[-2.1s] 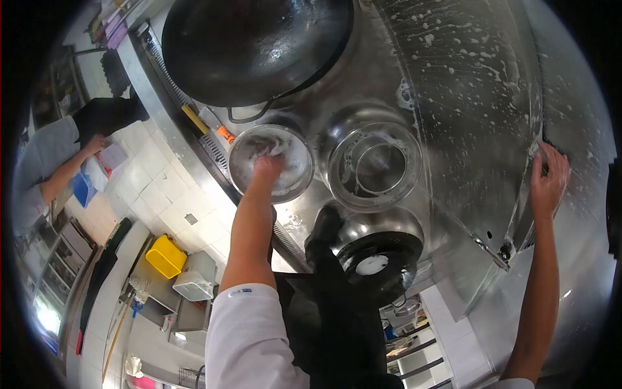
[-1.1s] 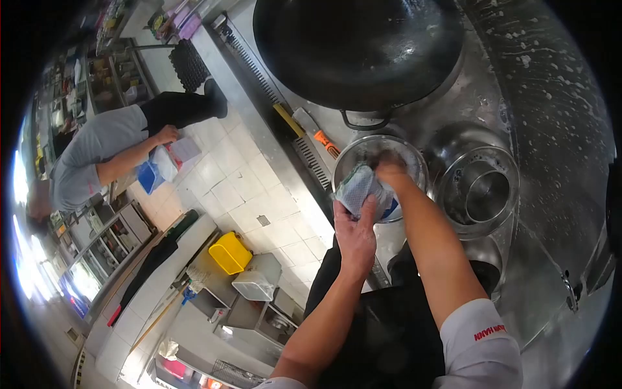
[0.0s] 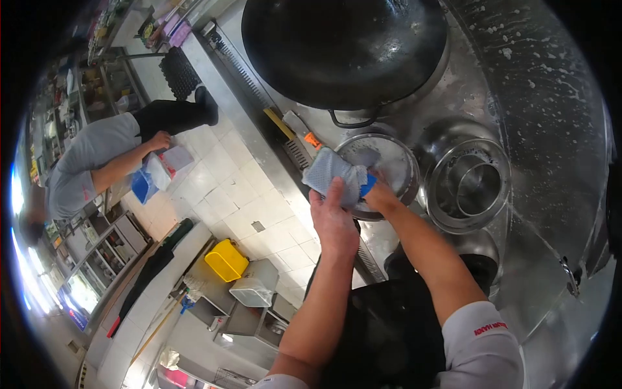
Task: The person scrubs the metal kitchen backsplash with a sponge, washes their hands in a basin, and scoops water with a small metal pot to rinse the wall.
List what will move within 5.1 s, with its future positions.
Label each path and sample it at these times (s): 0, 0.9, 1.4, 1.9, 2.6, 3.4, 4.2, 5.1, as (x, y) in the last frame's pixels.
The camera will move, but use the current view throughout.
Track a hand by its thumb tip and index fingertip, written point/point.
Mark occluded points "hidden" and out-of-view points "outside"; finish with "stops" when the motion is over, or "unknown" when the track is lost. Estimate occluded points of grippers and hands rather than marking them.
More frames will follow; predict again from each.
blue and silver mesh sponge: (335, 177) (396, 204) (368, 208) (418, 190) (400, 186) (469, 163) hidden hidden
green scouring pad: hidden (391, 173) (356, 174) (442, 184) (416, 183) (484, 183) hidden hidden
yellow sponge with dark scouring side: hidden (419, 175) (396, 157) (386, 164) (386, 164) hidden hidden hidden
left hand: (337, 176)/(330, 167) (387, 178)/(402, 172) (362, 178)/(358, 168) (427, 215)/(408, 166) (409, 191)/(398, 174) (495, 181)/(464, 143) unknown
right hand: (360, 189)/(358, 178) (400, 212)/(400, 196) (378, 163)/(377, 154) (447, 178)/(432, 164) (417, 205)/(426, 164) unknown

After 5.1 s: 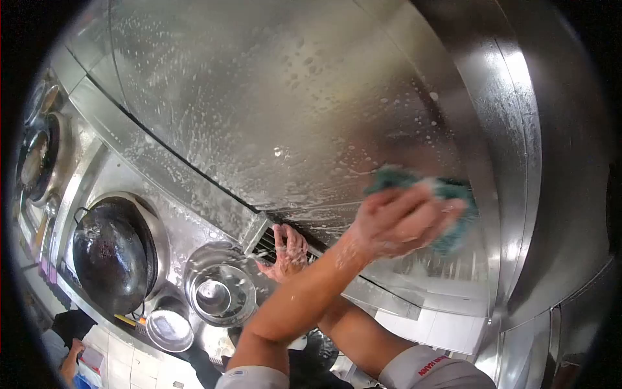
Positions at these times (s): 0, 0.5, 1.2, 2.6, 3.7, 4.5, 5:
blue and silver mesh sponge: hidden hidden hidden (307, 212) (271, 105) (213, 56) (178, 30)
green scouring pad: (428, 206) (381, 214) (369, 215) (331, 216) (281, 94) (226, 37) (193, 7)
left hand: (409, 212)/(430, 214) (390, 227)/(399, 207) (377, 227)/(397, 235) (299, 208)/(293, 211) (282, 111)/(268, 105) (288, 32)/(268, 2) (222, 61)/(196, 34)
right hand: (261, 259)/(279, 222) (261, 258)/(277, 222) (261, 261)/(277, 223) (259, 259)/(264, 226) (259, 262)/(267, 227) (257, 259)/(265, 225) (256, 256)/(264, 222)

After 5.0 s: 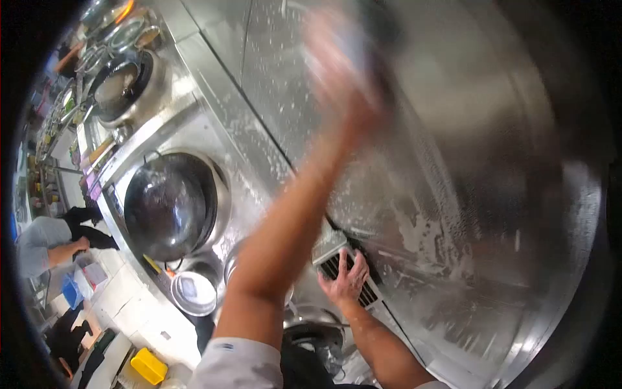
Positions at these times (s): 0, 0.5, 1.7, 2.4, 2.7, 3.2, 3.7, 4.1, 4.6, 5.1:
blue and silver mesh sponge: (354, 49) hidden (256, 116) (320, 206) (330, 222) (306, 192) (281, 163) (263, 140) (319, 228) (336, 228)
green scouring pad: (374, 34) (365, 150) hidden (334, 221) (338, 225) (323, 240) (297, 192) (276, 153) hidden hidden
left hand: (385, 101)/(374, 65) (357, 170)/(349, 144) (271, 117)/(264, 119) (322, 208)/(313, 204) (328, 224)/(327, 216) (315, 242)/(330, 232) (277, 198)/(286, 184) (279, 167)/(280, 148) (321, 233)/(328, 227) (338, 229)/(337, 227)

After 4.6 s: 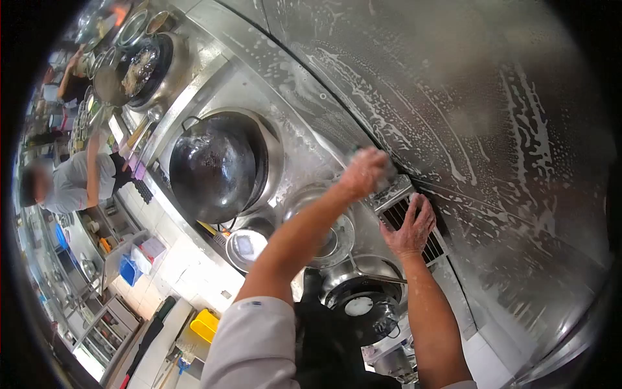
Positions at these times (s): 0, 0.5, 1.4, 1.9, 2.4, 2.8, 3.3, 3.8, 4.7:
blue and silver mesh sponge: (379, 171) (398, 170) (400, 192) (420, 192) (405, 198) (392, 203) (373, 210) (380, 217) hidden
left hand: (381, 177)/(389, 170) (401, 172)/(399, 170) (393, 207)/(405, 189) (424, 201)/(432, 193) (432, 218)/(433, 215) (430, 269)/(436, 267) (384, 221)/(385, 205) (391, 222)/(382, 214) (255, 245)/(248, 240)
right hand: (384, 218)/(417, 190) (383, 218)/(417, 190) (383, 217)/(421, 194) (384, 219)/(423, 198) (438, 312)/(456, 308) (449, 307)/(462, 298) (438, 246)/(448, 232) (429, 230)/(439, 220) (435, 227)/(446, 224)

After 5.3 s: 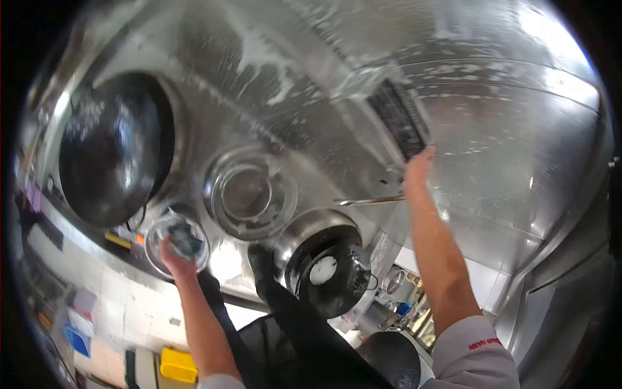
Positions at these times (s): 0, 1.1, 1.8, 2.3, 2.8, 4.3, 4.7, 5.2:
blue and silver mesh sponge: hidden hidden hidden hidden (522, 58) hidden hidden (189, 8)
green scouring pad: (184, 240) (579, 119) (573, 67) (583, 134) (531, 63) hidden hidden outside
left hand: (168, 234)/(174, 222) (569, 135)/(578, 127) unknown
right hand: (429, 142)/(422, 147) (385, 141)/(413, 102) (376, 146)/(399, 106) (384, 144)/(413, 103) (373, 149)/(401, 106) (371, 97)/(386, 62) outside outside

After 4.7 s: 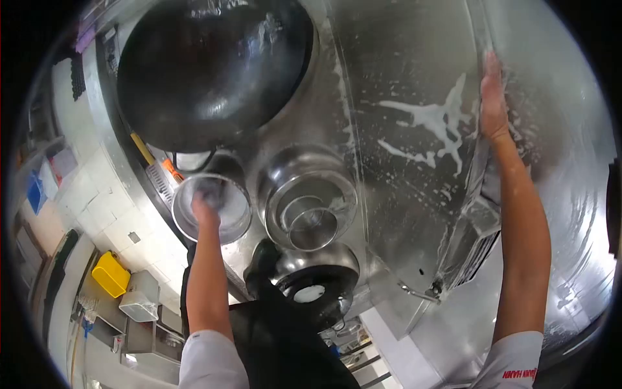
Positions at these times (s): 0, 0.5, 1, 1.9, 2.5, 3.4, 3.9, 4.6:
blue and silver mesh sponge: hidden (450, 31) outside (368, 115) (350, 105) (325, 4) (371, 137) hidden
green scouring pad: hidden (460, 29) outside hidden hidden hidden hidden hidden
left hand: (204, 186)/(207, 180) (468, 31)/(433, 10) outside (372, 99)/(369, 103) (355, 95)/(355, 98) (331, 4)/(332, 13) (368, 141)/(366, 141) (226, 199)/(220, 198)
right hand: (486, 79)/(487, 50) (490, 61)/(488, 32) (486, 51)/(482, 24) (483, 47)/(479, 18) (483, 47)/(477, 17) (484, 46)/(479, 17) (482, 41)/(478, 13) (481, 77)/(482, 44)

